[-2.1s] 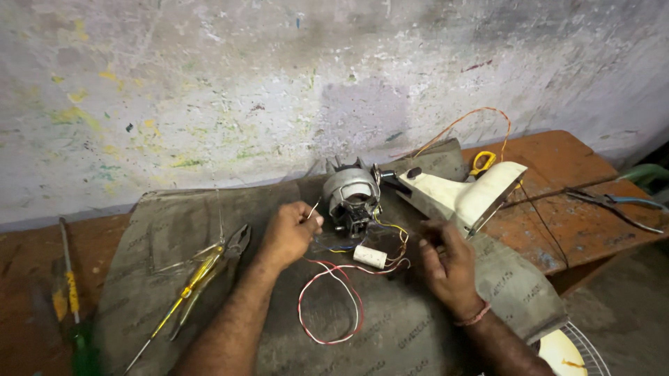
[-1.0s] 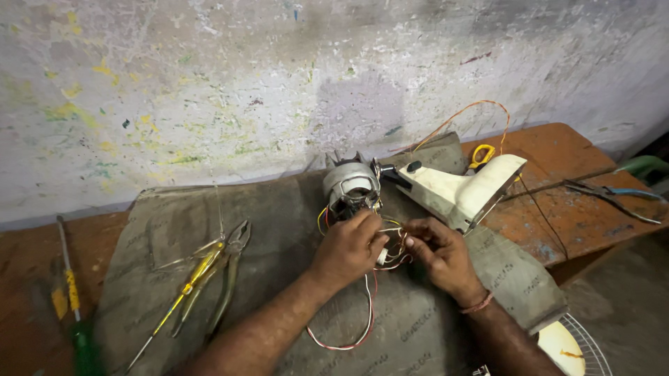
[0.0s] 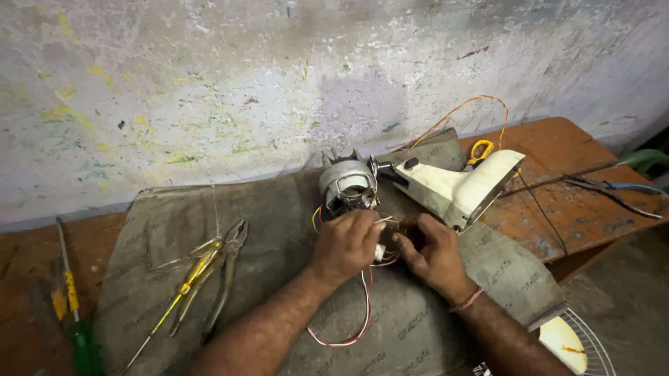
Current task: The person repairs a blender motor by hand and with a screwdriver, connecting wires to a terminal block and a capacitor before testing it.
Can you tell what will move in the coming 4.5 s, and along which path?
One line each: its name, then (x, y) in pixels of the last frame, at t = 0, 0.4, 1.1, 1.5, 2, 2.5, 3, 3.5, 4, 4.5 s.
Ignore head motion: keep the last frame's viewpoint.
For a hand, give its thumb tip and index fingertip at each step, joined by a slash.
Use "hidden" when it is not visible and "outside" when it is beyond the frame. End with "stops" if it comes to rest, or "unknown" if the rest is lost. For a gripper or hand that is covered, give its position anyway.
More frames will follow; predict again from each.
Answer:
left hand: (381, 223)/(374, 220) (383, 234)/(377, 226) (388, 228)/(380, 219) (392, 226)/(379, 220) (386, 228)/(377, 215) (378, 226)/(370, 221) (369, 228)/(360, 219) (348, 221)/(349, 214) (316, 217)/(321, 206) (307, 233)/(313, 225)
right hand: (397, 236)/(405, 225) (404, 232)/(407, 219) (399, 232)/(406, 218) (401, 233)/(405, 216) (398, 233)/(406, 219) (397, 228)/(403, 213) (376, 239)/(366, 205) (385, 255)/(389, 203) (394, 230)/(387, 216) (379, 236)/(379, 222)

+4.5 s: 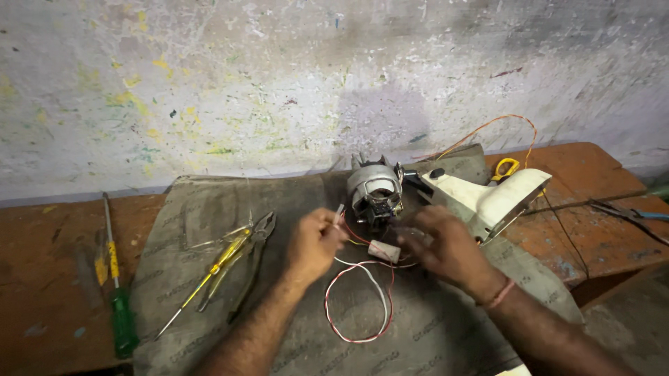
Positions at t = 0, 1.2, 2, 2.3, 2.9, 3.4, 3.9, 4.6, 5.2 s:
left hand: (337, 228)/(341, 222) (388, 189)/(389, 186) (379, 191)/(385, 183) (374, 191)/(381, 184) (363, 185)/(369, 181) (364, 188)/(371, 182) (354, 183)/(360, 180) (356, 183)/(362, 182) (396, 222)/(399, 214)
right hand: (406, 237)/(407, 224) (416, 249)/(427, 223) (422, 209)/(425, 186) (412, 210)/(414, 206) (420, 209)/(417, 203) (410, 205)/(410, 200) (415, 212)/(423, 205) (426, 212)/(429, 206) (413, 207)/(419, 206)

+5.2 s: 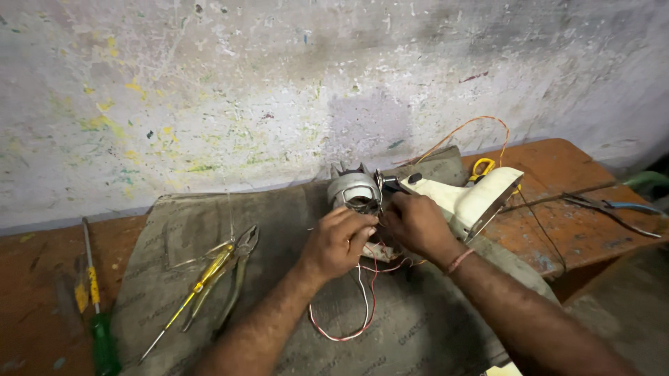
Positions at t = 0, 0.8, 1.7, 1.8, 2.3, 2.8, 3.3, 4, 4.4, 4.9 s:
red and white twisted wire: (348, 303) (344, 297) (354, 333) (354, 333) (357, 305) (351, 304) (341, 297) (342, 305) (339, 287) (336, 297)
left hand: (370, 229)/(373, 220) (353, 214)/(356, 206) (389, 282)/(401, 263) (388, 285)/(399, 264) (346, 261)/(357, 247) (358, 267)/(367, 257) (266, 225)/(248, 204) (351, 252)/(353, 248) (313, 241)/(309, 232) (321, 229)/(305, 220)
right hand: (388, 212)/(395, 210) (383, 216)/(384, 211) (375, 207)/(383, 206) (359, 221)/(370, 215) (363, 205)/(361, 203) (353, 198)/(349, 195) (413, 214)/(415, 207) (368, 275)/(365, 262) (413, 268)/(412, 256) (382, 282)/(383, 271)

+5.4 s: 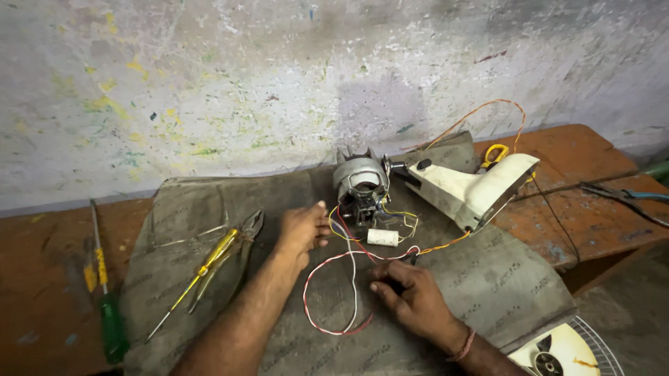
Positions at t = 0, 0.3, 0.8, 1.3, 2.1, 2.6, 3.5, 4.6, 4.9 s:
red and white twisted wire: (334, 290) (333, 286) (345, 295) (351, 297) (347, 300) (343, 301) (345, 300) stops
left hand: (322, 204)/(325, 213) (296, 192)/(291, 184) (370, 208)/(376, 202) (385, 221)/(387, 215) (375, 217)/(375, 210) (375, 220)/(376, 215) (378, 213)/(377, 212) (375, 211)/(376, 217) (377, 211)/(377, 219)
right hand: (375, 286)/(375, 277) (367, 291)/(363, 274) (403, 271)/(399, 252) (402, 223)/(405, 219) (398, 225)/(396, 219) (389, 221)/(388, 214) (386, 212)/(393, 205) (390, 221)/(383, 206) (397, 230)/(376, 213)

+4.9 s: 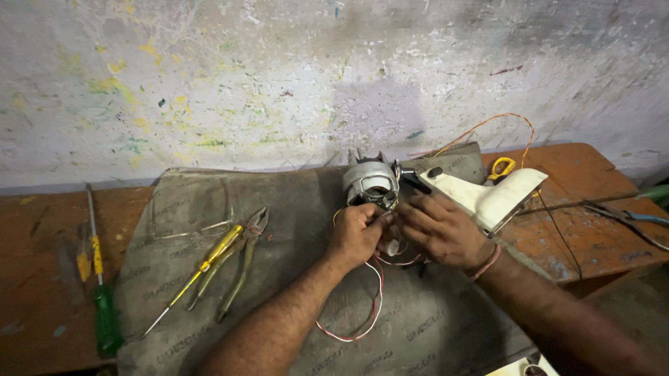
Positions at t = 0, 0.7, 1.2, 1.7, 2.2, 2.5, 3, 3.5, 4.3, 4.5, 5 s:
left hand: (391, 218)/(390, 226) (389, 222)/(391, 217) (390, 222)/(390, 220) (389, 226)/(390, 203) (392, 220)/(390, 216) (390, 221)/(389, 219) (389, 219)/(387, 216) stops
right hand: (414, 239)/(395, 221) (400, 230)/(406, 219) (419, 205)/(418, 195) (408, 234)/(397, 213) (407, 210)/(411, 220) (422, 218)/(405, 200) (406, 215)/(409, 227) (413, 235)/(399, 212) (401, 225)/(405, 215) (407, 210)/(413, 214) (402, 228)/(405, 213)

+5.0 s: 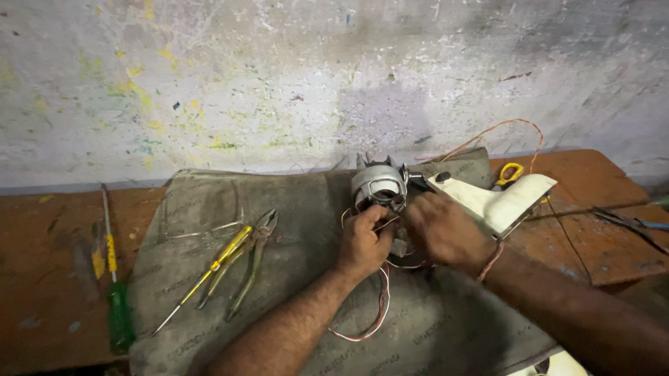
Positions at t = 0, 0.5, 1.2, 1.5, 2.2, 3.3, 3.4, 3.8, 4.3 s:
clear thin-framed eyeglasses: (204, 229) (204, 229) (204, 229) (204, 229) (230, 228) (298, 249) (298, 249) (298, 249) hidden
yellow tester screwdriver: (214, 265) (214, 265) (214, 265) (214, 265) (214, 265) (226, 257) (232, 258) (238, 232) (224, 262)
left hand: (393, 221)/(393, 216) (392, 221)/(394, 216) (406, 234)/(392, 236) (348, 208)/(340, 195) (233, 239)/(226, 226) (236, 257)/(222, 247) (232, 250)/(222, 244) (242, 234)/(229, 226) (344, 237)/(327, 239)
right hand: (410, 231)/(413, 216) (422, 237)/(402, 215) (405, 228)/(408, 228) (440, 221)/(446, 230) (443, 241)/(439, 240) (430, 245)/(436, 244) (430, 244)/(438, 246) (429, 245)/(435, 244) (436, 245)/(442, 243)

